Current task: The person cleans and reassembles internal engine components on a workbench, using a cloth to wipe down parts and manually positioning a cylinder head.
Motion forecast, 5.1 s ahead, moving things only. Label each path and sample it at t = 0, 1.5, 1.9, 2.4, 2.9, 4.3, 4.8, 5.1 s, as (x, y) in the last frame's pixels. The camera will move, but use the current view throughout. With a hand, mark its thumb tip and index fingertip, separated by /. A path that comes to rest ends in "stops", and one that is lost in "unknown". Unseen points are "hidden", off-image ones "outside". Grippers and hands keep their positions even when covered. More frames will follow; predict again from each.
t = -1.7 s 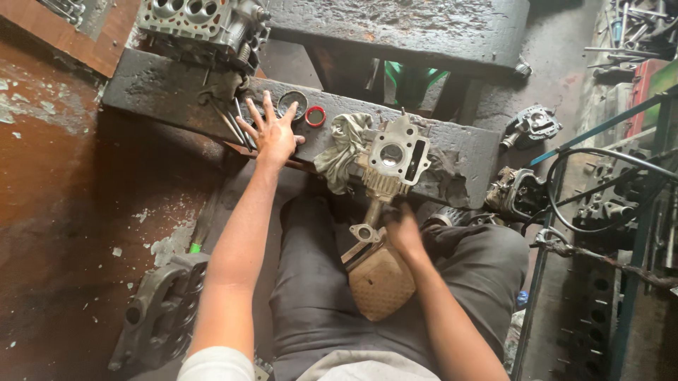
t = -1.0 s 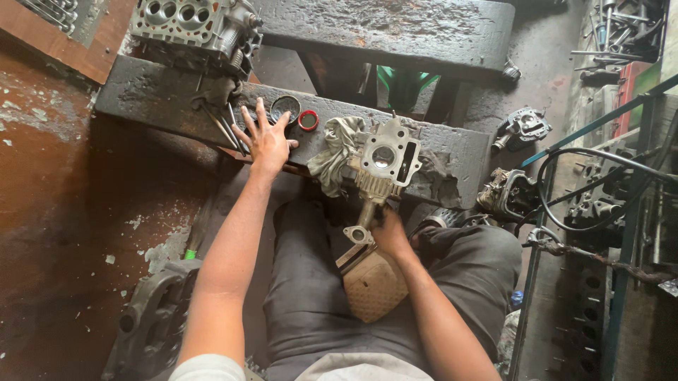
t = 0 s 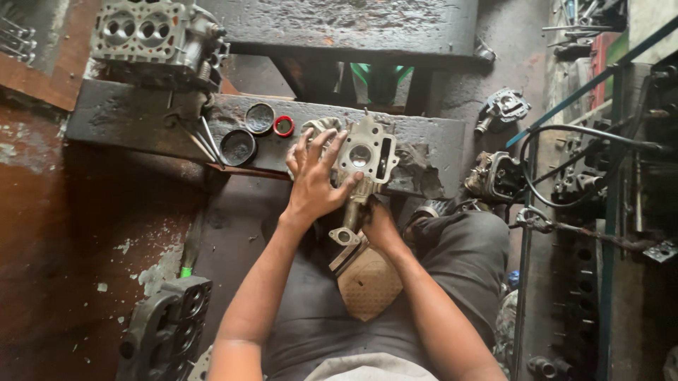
left hand: (360, 175)/(341, 133) (358, 196)/(352, 162) (359, 198)/(338, 156) (359, 199)/(348, 165) (352, 191)/(336, 150) (362, 231)/(356, 223) (361, 227)/(361, 217) (362, 223)/(357, 213)
right hand: (364, 213)/(362, 203) (359, 215)/(357, 203) (359, 214)/(360, 202) (356, 217)/(357, 206) (357, 217)/(356, 202) (370, 211)/(367, 203) (379, 206)/(371, 205) (382, 205)/(378, 207)

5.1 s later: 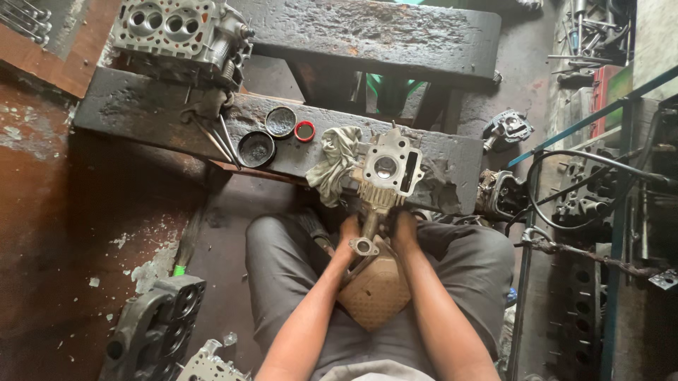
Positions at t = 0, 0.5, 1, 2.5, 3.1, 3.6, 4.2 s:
small round metal engine valve: (383, 173) (385, 173) (380, 171) (376, 171) (371, 178) stops
left hand: (375, 227)/(370, 217) (379, 231)/(371, 225) (377, 219)/(371, 212) (369, 239)/(371, 235) (366, 217)/(372, 219) (367, 215)/(371, 220) (367, 236)/(372, 240)
right hand: (395, 209)/(392, 212) (394, 206)/(389, 207) (369, 223)/(365, 224) (399, 196)/(395, 195) (365, 224)/(361, 224) (351, 236)/(347, 235) (397, 200)/(393, 199)

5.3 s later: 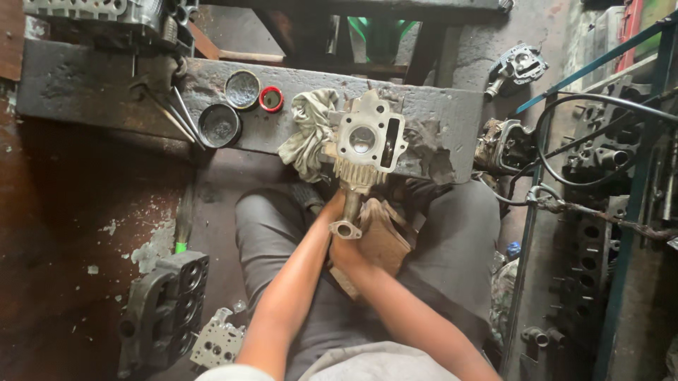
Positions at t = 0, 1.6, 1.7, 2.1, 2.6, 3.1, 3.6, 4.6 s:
small round metal engine valve: (361, 146) (373, 136) (370, 136) (367, 136) (368, 132) (369, 144) (370, 142) (370, 138)
left hand: (359, 182)/(365, 185) (360, 212)/(362, 201) (365, 182)/(370, 185) (361, 198)/(368, 197) (349, 204)/(359, 205) (398, 164)/(358, 97) (397, 171)/(372, 101) (378, 186)/(362, 135)
right hand: (345, 201)/(342, 199) (396, 163)/(393, 160) (369, 182)/(366, 179) (389, 169)/(386, 165) (386, 164)/(382, 160) (385, 191)/(382, 186) (368, 194)/(367, 175) (365, 195)/(362, 183)

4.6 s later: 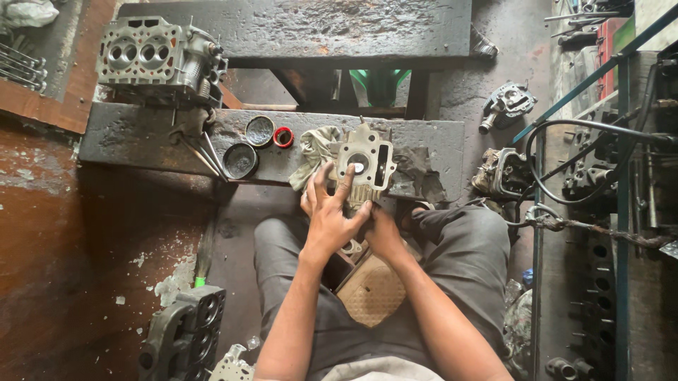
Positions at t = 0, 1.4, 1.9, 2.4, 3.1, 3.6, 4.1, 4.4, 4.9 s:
left hand: (371, 209)/(353, 167) (279, 161)/(261, 129) (278, 161)/(262, 131) (279, 160)/(260, 131) (367, 204)/(347, 167) (364, 202)/(351, 169) (364, 203)/(348, 170) (364, 200)/(352, 165) (326, 173)/(320, 164)

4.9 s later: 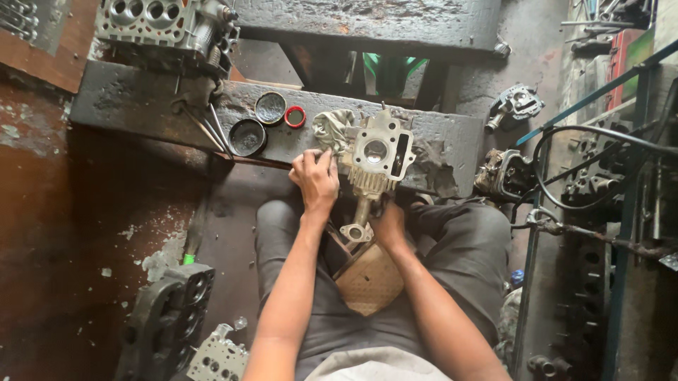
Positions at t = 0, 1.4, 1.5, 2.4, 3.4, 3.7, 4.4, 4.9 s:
small round metal engine valve: (374, 158) (376, 159) (374, 155) (368, 167) (370, 167) (367, 172) stops
crumpled pale grey-green rag: (332, 134) (331, 149) stops
left hand: (336, 161)/(331, 152) (365, 218)/(373, 223) (366, 212)/(374, 215) (364, 207)/(372, 208) (367, 222)/(374, 228) (365, 214)/(372, 219) (367, 213)/(374, 216) (369, 207)/(374, 209)

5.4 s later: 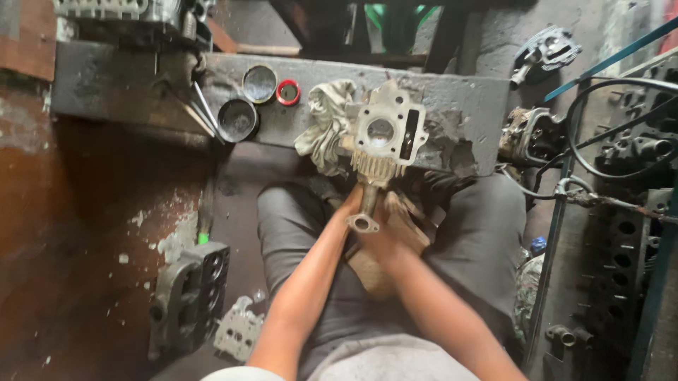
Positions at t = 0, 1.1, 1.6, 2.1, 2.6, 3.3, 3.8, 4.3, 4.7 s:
left hand: (376, 180)/(383, 184) (376, 184)/(384, 192) (378, 186)/(380, 187) (376, 194)/(380, 198) (376, 176)/(384, 178) (373, 187)/(382, 192) (284, 130)/(258, 102) (289, 131)/(258, 84) (289, 129)/(254, 83)

